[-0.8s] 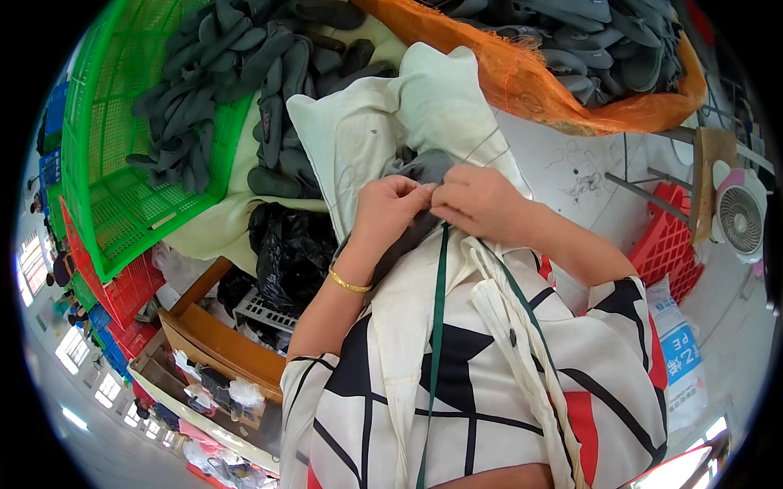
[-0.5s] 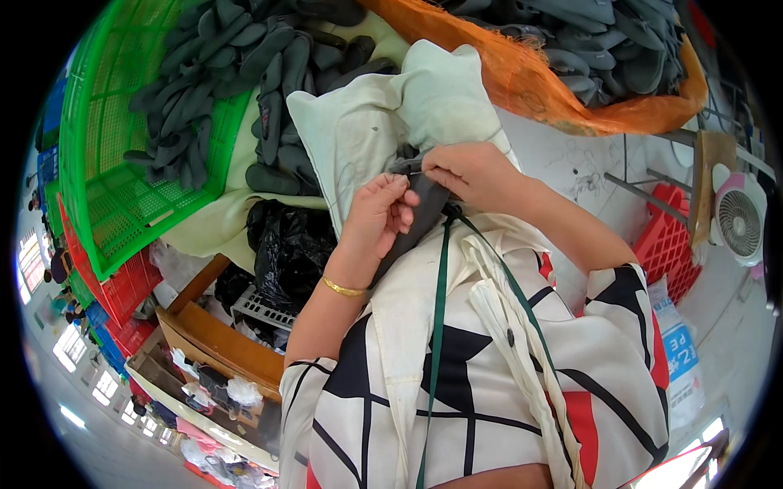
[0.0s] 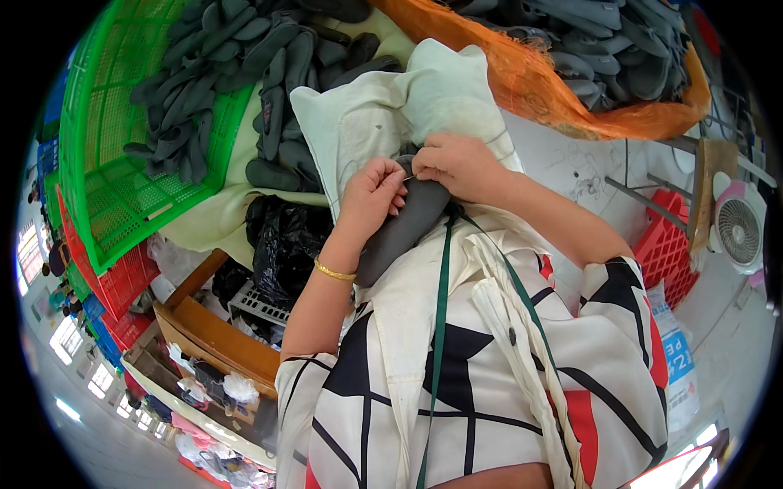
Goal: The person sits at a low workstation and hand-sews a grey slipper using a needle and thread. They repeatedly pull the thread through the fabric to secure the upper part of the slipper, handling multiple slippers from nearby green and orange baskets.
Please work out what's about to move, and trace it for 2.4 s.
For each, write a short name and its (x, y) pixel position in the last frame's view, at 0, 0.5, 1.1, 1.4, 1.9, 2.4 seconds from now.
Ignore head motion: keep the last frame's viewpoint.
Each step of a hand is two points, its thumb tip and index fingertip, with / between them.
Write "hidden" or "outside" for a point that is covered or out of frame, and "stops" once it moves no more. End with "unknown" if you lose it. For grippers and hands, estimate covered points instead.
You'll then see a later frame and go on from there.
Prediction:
sewing needle with dark thread: (410, 178) (465, 143) (537, 138) (420, 170) (414, 170) (405, 153)
left hand: (402, 172)/(406, 176) (402, 174)/(401, 179) (407, 173)/(404, 177) (410, 174)/(408, 178) (405, 173)/(404, 175) (401, 159)/(403, 158)
right hand: (426, 173)/(423, 169) (539, 66)/(544, 75) (703, 92)/(702, 90) (503, 104)/(499, 97) (426, 172)/(426, 165) (426, 170)/(431, 166)

